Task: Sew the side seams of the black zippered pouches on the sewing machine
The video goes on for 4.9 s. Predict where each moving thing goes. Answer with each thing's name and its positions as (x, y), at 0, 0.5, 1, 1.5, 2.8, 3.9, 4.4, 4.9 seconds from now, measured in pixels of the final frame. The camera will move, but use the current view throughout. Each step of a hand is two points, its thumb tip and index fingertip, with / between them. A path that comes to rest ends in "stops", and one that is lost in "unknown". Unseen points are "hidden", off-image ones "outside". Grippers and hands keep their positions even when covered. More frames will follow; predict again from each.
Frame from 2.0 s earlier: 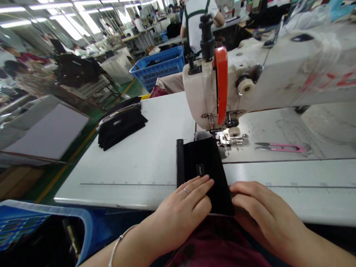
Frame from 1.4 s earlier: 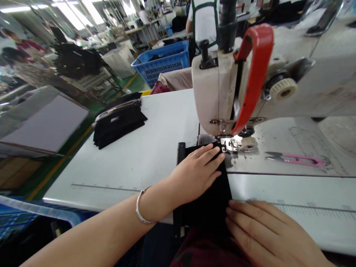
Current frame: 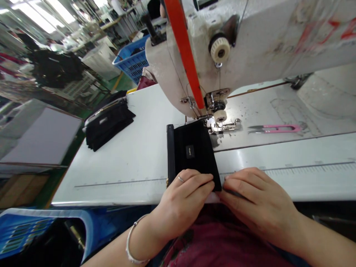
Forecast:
black zippered pouch: (192, 156) (193, 158) (190, 154) (186, 137) (177, 110) (187, 159) (185, 151) (181, 150)
left hand: (207, 192)/(217, 186) (209, 193)/(220, 187) (209, 201)/(219, 194) (204, 170)/(211, 167) (198, 126)/(204, 129) (196, 146)/(208, 139) (201, 141)/(207, 134) (211, 165)/(213, 152)
right hand: (229, 197)/(220, 195) (238, 205)/(226, 199) (232, 200)/(218, 193) (222, 176)/(207, 168) (216, 144)/(209, 138) (224, 147)/(213, 145) (227, 144)/(209, 138) (223, 143)/(210, 143)

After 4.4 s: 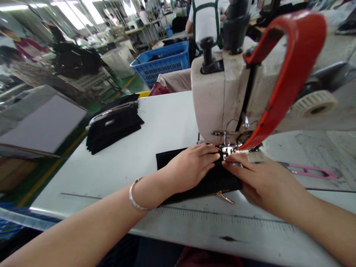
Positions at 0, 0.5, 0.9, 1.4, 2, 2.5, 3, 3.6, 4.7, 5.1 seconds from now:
black zippered pouch: (196, 175) (192, 175) (192, 167) (189, 154) (188, 143) (190, 148) (187, 149) (188, 147) (189, 140) (188, 140)
left hand: (216, 167)/(223, 159) (227, 201)/(229, 184) (226, 186)/(228, 172) (219, 172)/(224, 160) (218, 168)/(220, 156) (217, 171)/(223, 164) (219, 165)/(222, 166) (218, 167)/(224, 166) (218, 156)/(222, 157) (218, 155)/(222, 157)
right hand: (244, 176)/(224, 165) (242, 176)/(226, 172) (240, 175)/(223, 165) (244, 169)/(229, 159) (239, 164)/(244, 168) (240, 161)/(234, 161) (230, 167)/(227, 164) (231, 167)/(227, 168) (234, 162)/(228, 159) (230, 160)/(227, 160)

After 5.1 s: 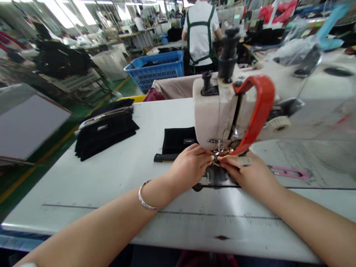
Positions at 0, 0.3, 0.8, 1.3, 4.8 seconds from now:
black zippered pouch: (184, 145) (182, 146) (176, 150) hidden hidden
black zippered pouch: (106, 130) (106, 130) (106, 130) (106, 130) (175, 164)
left hand: (212, 160)/(215, 162) (211, 161)/(215, 162) (215, 196)/(212, 162) (70, 266)/(90, 254) (173, 191)/(172, 173)
right hand: (223, 164)/(220, 164) (220, 164)/(218, 164) (226, 163)/(220, 158) (197, 250)/(189, 185) (186, 228)/(186, 213)

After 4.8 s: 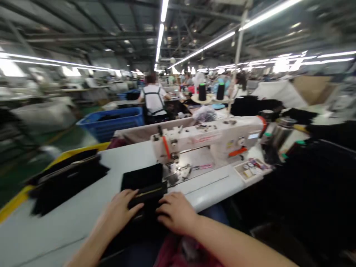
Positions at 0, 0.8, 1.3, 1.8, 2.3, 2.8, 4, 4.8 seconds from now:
black zippered pouch: (144, 199) (172, 230) (176, 226) (176, 228) (174, 227) (168, 230) (142, 211) (139, 215)
left hand: (145, 196)/(143, 188) (155, 224)/(156, 204) (154, 209)/(150, 203) (153, 207)/(150, 203) (148, 205)/(147, 202) (146, 207)/(145, 204) (161, 186)/(168, 180) (156, 180)/(159, 180)
right hand: (156, 222)/(155, 213) (166, 207)/(170, 208) (168, 204)/(175, 212) (167, 207)/(176, 213) (175, 197)/(182, 196) (178, 194)/(183, 182) unknown

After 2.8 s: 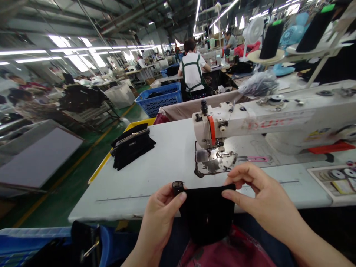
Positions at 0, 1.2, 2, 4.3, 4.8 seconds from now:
black zippered pouch: (207, 213) (181, 177) (179, 179) (193, 167) (192, 167)
left hand: (188, 193)/(186, 187) (200, 167)/(207, 162) (196, 162)/(199, 162) (203, 163)/(212, 159) (203, 164)/(212, 160)

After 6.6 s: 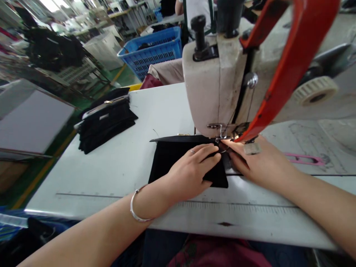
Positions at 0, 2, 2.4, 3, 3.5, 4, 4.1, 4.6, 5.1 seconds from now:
black zippered pouch: (188, 162) (188, 161) (189, 160) (186, 158) (185, 148) stops
metal swing-away seam guide: (249, 148) (250, 156) (245, 147) stops
left hand: (207, 175)/(222, 157) (207, 175)/(221, 160) (207, 155)/(217, 149) (211, 166)/(222, 160) (216, 166)/(221, 161) (217, 169)/(223, 169) (215, 169)/(222, 170) (214, 171)/(223, 171) (218, 175)/(225, 172)
right hand: (233, 152)/(225, 143) (253, 135)/(246, 134) (236, 152)/(237, 148) (232, 184)/(225, 185) (232, 181)/(218, 174) (233, 180)/(224, 176) (233, 180)/(225, 175) (238, 177)/(227, 176) (237, 177)/(225, 173)

